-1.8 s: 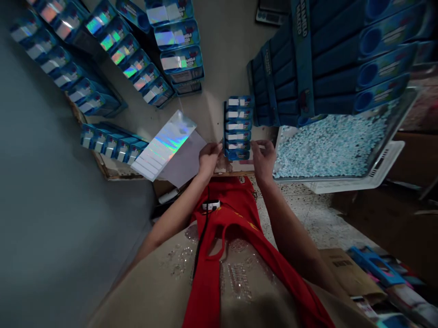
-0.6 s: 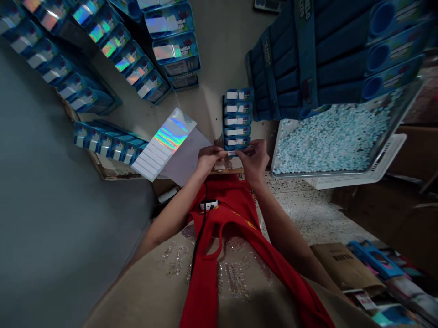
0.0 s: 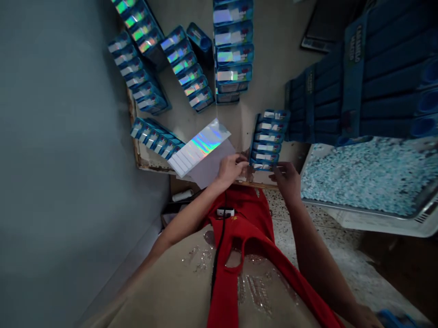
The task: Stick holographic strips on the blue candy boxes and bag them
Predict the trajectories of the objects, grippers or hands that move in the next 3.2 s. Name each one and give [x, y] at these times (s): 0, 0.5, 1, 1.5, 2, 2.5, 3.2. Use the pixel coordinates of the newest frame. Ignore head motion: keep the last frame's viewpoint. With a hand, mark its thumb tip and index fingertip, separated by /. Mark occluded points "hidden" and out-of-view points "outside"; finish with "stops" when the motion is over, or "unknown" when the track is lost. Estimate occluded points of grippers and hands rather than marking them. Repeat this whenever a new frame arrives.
holographic sticker sheet: [199, 149] [198, 150] [197, 153] [199, 156] [198, 156] [206, 143] [202, 148]
holographic strip: hidden hidden hidden hidden [203, 152] [247, 151] [301, 156]
left hand: [247, 161]/[244, 159] [193, 150]/[191, 150] [192, 148]/[192, 147] [199, 152]/[195, 153] [195, 153]/[194, 152] [218, 131]/[219, 135] [297, 153]/[282, 156]
right hand: [272, 166]/[276, 165] [203, 144]/[196, 138] [201, 147]/[192, 140] [208, 154]/[198, 148] [212, 161]/[202, 158] [253, 152]/[256, 156] [318, 155]/[321, 159]

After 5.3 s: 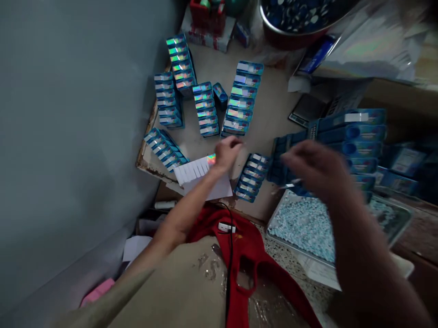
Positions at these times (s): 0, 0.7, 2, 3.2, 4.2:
holographic sticker sheet: [197, 169] [200, 169] [198, 169] [206, 162] [213, 161]
holographic strip: hidden hidden hidden [221, 175] [357, 134]
left hand: [230, 145]/[227, 150] [201, 165]/[200, 157] [208, 161]/[211, 157] [213, 154]/[215, 155] [363, 127]/[336, 132]

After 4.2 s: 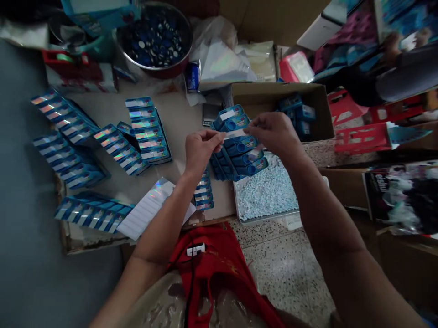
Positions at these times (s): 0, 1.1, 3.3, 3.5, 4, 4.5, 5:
holographic sticker sheet: [145, 210] [145, 210] [140, 214] [151, 213] [148, 219] [150, 215] [152, 216]
left hand: [231, 130]/[223, 137] [217, 130]/[212, 134] [164, 189]/[161, 188] [159, 198]/[152, 196] [164, 193]/[167, 192] [162, 195]/[165, 192] [161, 194]/[161, 186]
right hand: [244, 130]/[249, 134] [237, 107]/[244, 110] [227, 165]/[219, 152] [180, 197]/[172, 193] [168, 194]/[161, 188] [173, 201]/[169, 199] [171, 198]/[164, 192]

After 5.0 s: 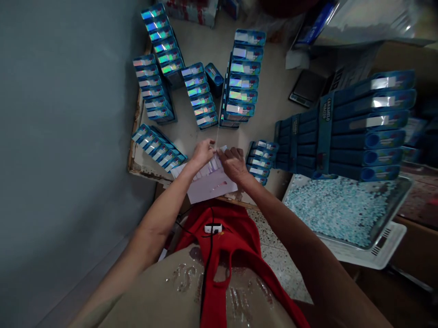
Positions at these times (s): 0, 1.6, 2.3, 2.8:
holographic sticker sheet: [204, 167] [215, 158] stops
holographic strip: hidden [383, 134] [363, 128] [406, 129]
left hand: [213, 151]/[215, 143] [373, 132]/[344, 138] [358, 128]/[333, 135] [387, 158]/[360, 148]

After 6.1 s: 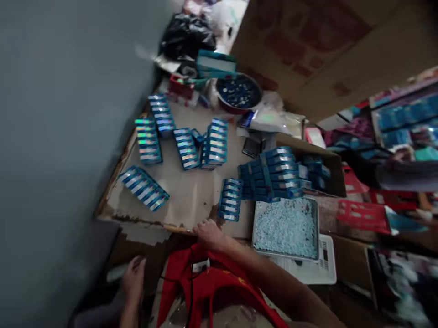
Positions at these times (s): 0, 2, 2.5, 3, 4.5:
glossy iridescent sheet: hidden hidden hidden [326, 263] [361, 238]
right hand: [197, 235]/[196, 234] [270, 261]/[270, 259] [349, 273]/[311, 249] [332, 272]/[324, 265] [374, 233]/[360, 228]

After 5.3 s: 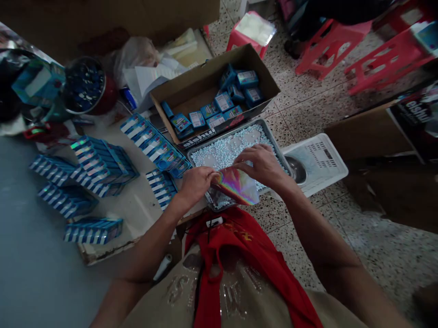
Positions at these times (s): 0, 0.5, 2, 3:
glossy iridescent sheet: [237, 185] [232, 188] [226, 182] [231, 187]
left hand: [216, 174]/[217, 178] [213, 177]/[215, 177] [199, 179]/[201, 182] [194, 178]/[195, 181]
right hand: [233, 165]/[234, 168] [226, 170]/[225, 173] [207, 177]/[208, 179] [201, 174]/[205, 174]

